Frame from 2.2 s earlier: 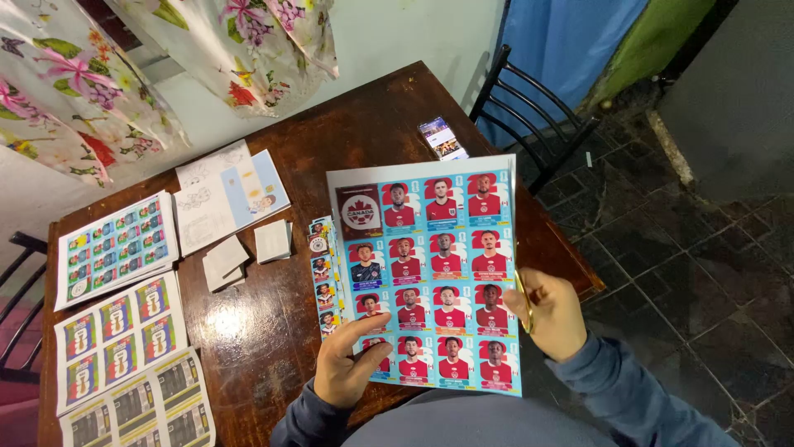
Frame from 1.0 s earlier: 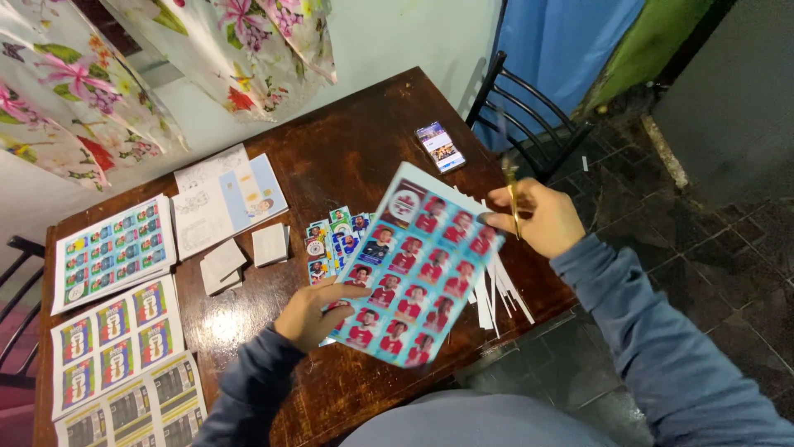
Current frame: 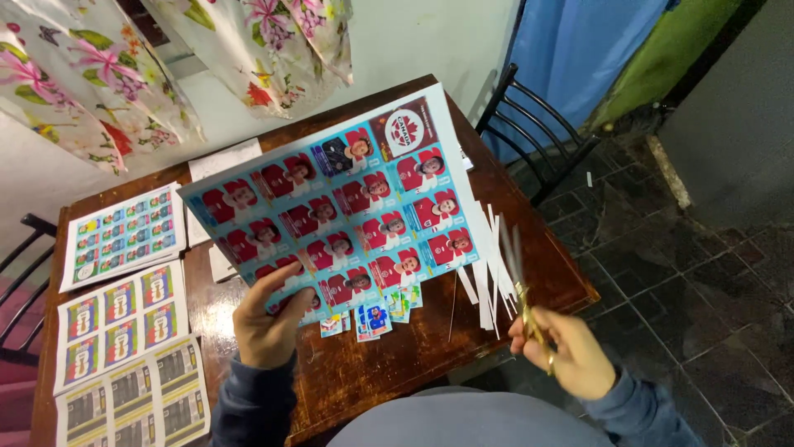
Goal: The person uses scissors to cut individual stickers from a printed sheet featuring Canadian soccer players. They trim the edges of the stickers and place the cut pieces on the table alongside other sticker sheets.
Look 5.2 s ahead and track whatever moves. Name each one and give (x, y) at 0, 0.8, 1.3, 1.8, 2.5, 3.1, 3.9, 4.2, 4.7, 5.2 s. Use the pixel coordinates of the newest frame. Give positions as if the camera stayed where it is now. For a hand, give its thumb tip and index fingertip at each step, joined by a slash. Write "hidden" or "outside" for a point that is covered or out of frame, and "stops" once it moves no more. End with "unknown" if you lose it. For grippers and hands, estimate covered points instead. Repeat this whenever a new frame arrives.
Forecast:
Canada soccer sticker sheet: (337, 209) (344, 218) (343, 221) (342, 221) (341, 224) (361, 244) (373, 250) (373, 250) (371, 251) (394, 275)
gold-handled scissors: (524, 300) (509, 314) (507, 312) (507, 314) (506, 315) (502, 307) (512, 310) (513, 312) (509, 311) (512, 290)
left hand: (308, 294)/(297, 268) (312, 309)/(300, 282) (311, 312)/(298, 285) (310, 313)/(298, 286) (308, 316)/(296, 289) (314, 321)/(307, 291) (328, 328)/(323, 297) (329, 326)/(324, 297) (327, 327)/(322, 298) (342, 338)/(339, 307)
right hand: (524, 342)/(516, 329) (515, 363)/(505, 346) (513, 365)/(504, 346) (512, 366)/(506, 349) (504, 363)/(512, 365) (526, 351)/(512, 358) (507, 344)/(503, 342) (505, 345)/(505, 347) (500, 345)/(507, 350) (509, 317)/(485, 297)

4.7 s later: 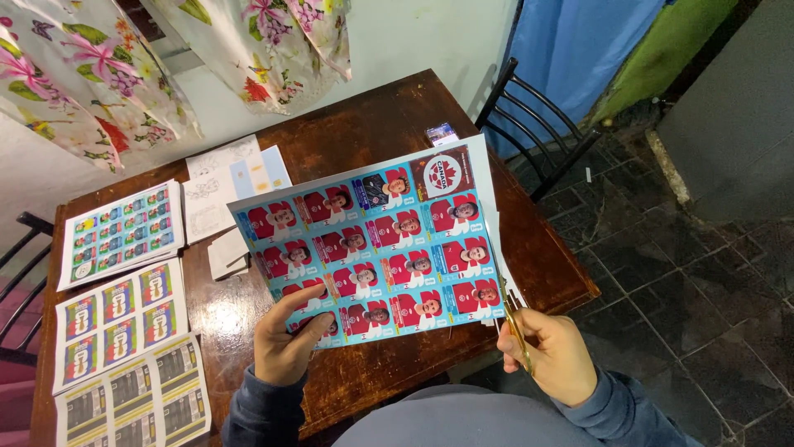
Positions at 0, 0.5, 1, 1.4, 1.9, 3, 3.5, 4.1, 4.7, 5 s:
Canada soccer sticker sheet: (372, 245) (394, 269) (396, 267) (400, 268) (406, 272) (398, 234) (349, 196) (331, 187) stops
gold-handled scissors: (509, 305) (512, 284) (515, 285) (515, 284) (511, 281) (497, 190) (495, 270) (479, 314) stops
left hand: (328, 319)/(323, 291) (342, 330)/(340, 300) (346, 328)/(343, 299) (347, 327)/(346, 298) (355, 325)/(355, 296) (294, 258)/(290, 239) (330, 285)/(316, 253) stops
right hand: (499, 339)/(506, 345) (509, 311)/(485, 292) (505, 312)/(495, 306) (504, 313)/(507, 317) (501, 302)/(497, 302) (475, 247)/(475, 232) (494, 311)/(488, 304) (482, 354)/(478, 344) stops

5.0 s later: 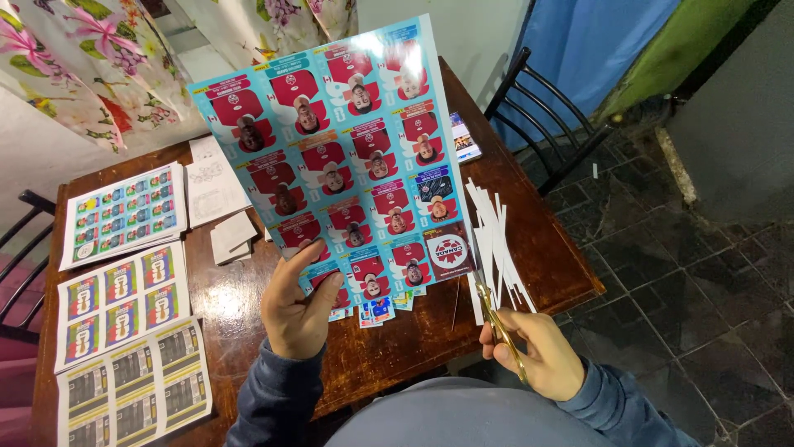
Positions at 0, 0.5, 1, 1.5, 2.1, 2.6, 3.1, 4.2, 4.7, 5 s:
Canada soccer sticker sheet: (341, 171) (339, 172) (340, 175) (353, 201) (380, 210) (380, 207) (381, 207) (413, 238) (417, 237) (423, 246)
gold-handled scissors: (488, 305) (489, 309) (489, 308) (486, 301) (500, 300) (498, 301) (500, 305) (508, 291) (511, 291) (511, 285)
left hand: (337, 278)/(321, 244) (337, 280)/(318, 247) (337, 282)/(319, 250) (338, 291)/(323, 252) (363, 305)/(350, 268) (362, 304)/(350, 269) (363, 306)/(351, 270) (378, 320)/(371, 283) (381, 320)/(374, 283) (384, 324)/(378, 286)
right hand: (490, 348)/(487, 340) (484, 349)/(492, 348) (484, 348)/(493, 350) (512, 345)/(498, 351) (496, 333)/(487, 327) (489, 334)/(493, 332) (487, 331)/(495, 336) (496, 319)/(498, 317) (493, 316)/(504, 320) (500, 311)/(498, 307)

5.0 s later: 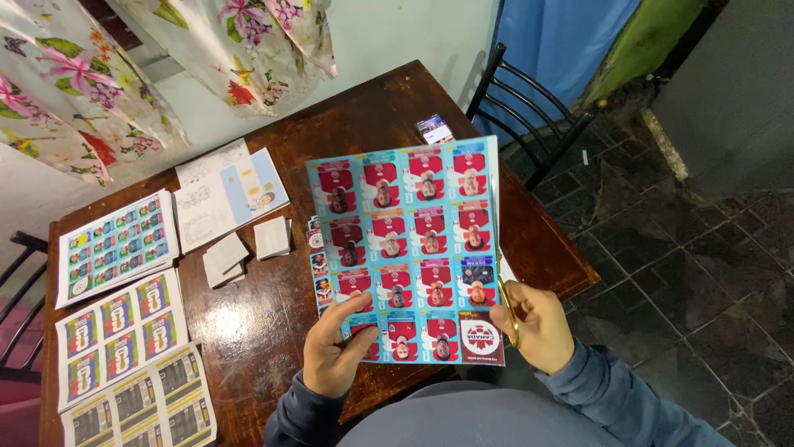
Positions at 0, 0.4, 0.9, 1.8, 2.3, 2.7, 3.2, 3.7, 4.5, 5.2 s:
Canada soccer sticker sheet: (409, 252) (417, 263) (418, 261) (423, 260) (269, 269) (229, 316) (276, 310) (303, 264) (273, 262) (178, 206)
gold-handled scissors: (501, 283) (507, 274) (507, 272) (495, 256) (467, 280) (439, 249) (456, 264) (384, 253) (310, 184) (339, 326)
left hand: (377, 334)/(367, 296) (381, 338)/(376, 301) (382, 336)/(376, 298) (389, 322)/(385, 289) (277, 333)/(259, 311) (239, 380)/(218, 360) (274, 365)/(259, 345) (310, 359)/(299, 325) (262, 327)/(255, 300) (201, 300)/(166, 264)
right hand: (491, 311)/(490, 306) (495, 297)/(483, 285) (493, 294)/(489, 292) (485, 274)/(491, 284) (466, 307)/(464, 312) (433, 272)/(438, 278) (450, 289)/(454, 296) (372, 286)/(379, 276) (297, 226)/(312, 202) (326, 378)/(351, 355)

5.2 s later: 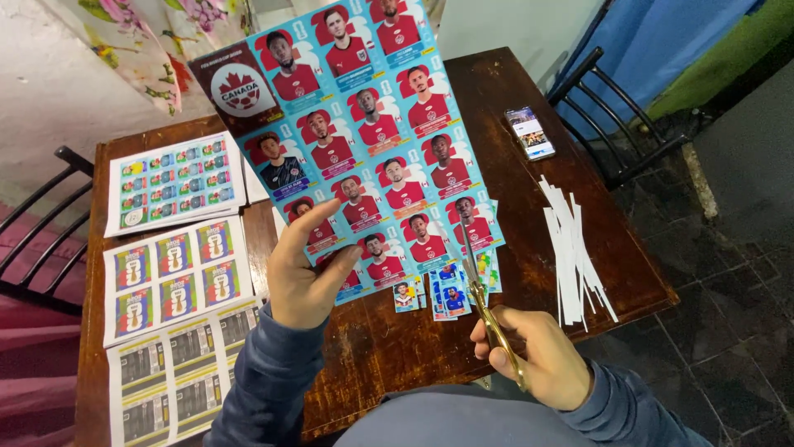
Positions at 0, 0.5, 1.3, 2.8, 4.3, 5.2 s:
Canada soccer sticker sheet: (360, 147) (364, 152) (366, 147) (396, 197) (405, 209) (419, 238)
left hand: (356, 251)/(333, 205) (363, 251)/(343, 208) (362, 253)/(342, 208) (379, 285)/(367, 239) (386, 303)/(372, 258) (400, 326)/(390, 279)
right hand: (487, 356)/(480, 338) (491, 353)/(481, 336) (483, 355)/(489, 348) (496, 344)/(484, 344) (488, 338)/(469, 327) (485, 328)/(474, 306)

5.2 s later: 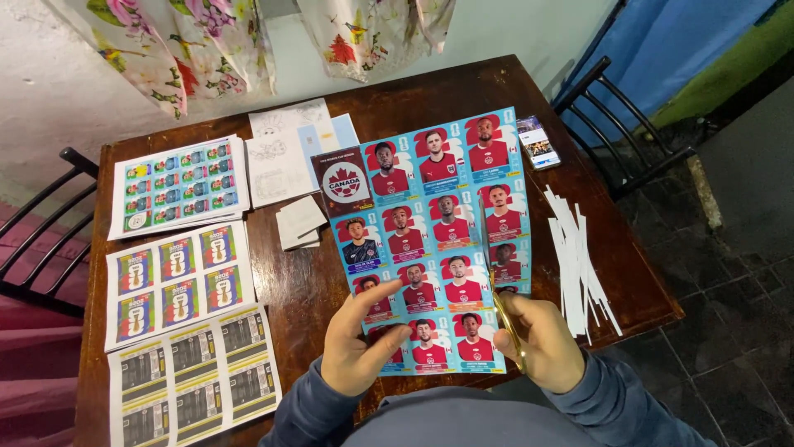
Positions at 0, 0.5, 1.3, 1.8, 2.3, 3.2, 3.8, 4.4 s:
Canada soccer sticker sheet: (426, 242) (426, 240) (423, 242) (449, 275) (455, 276) (441, 276) (379, 248) (369, 226)
gold-handled scissors: (498, 296) (497, 298) (494, 300) (512, 282) (514, 285) (497, 274) (475, 295) (474, 315)
strip of Canada player stickers: hidden hidden hidden hidden hidden (509, 225) (463, 258) (463, 258)
left hand: (407, 332)/(396, 284) (408, 332)/(398, 285) (406, 331)/(396, 286) (418, 352)/(415, 306) (418, 353)/(418, 306) (412, 346)/(411, 300) (378, 310)/(371, 270) (377, 301)/(361, 257)
right hand: (493, 334)/(480, 310) (488, 336)/(488, 330) (483, 335)/(495, 338) (505, 318)/(491, 295) (504, 322)/(494, 303) (485, 303)/(484, 301) (472, 311)/(474, 317) (487, 360)/(480, 349)

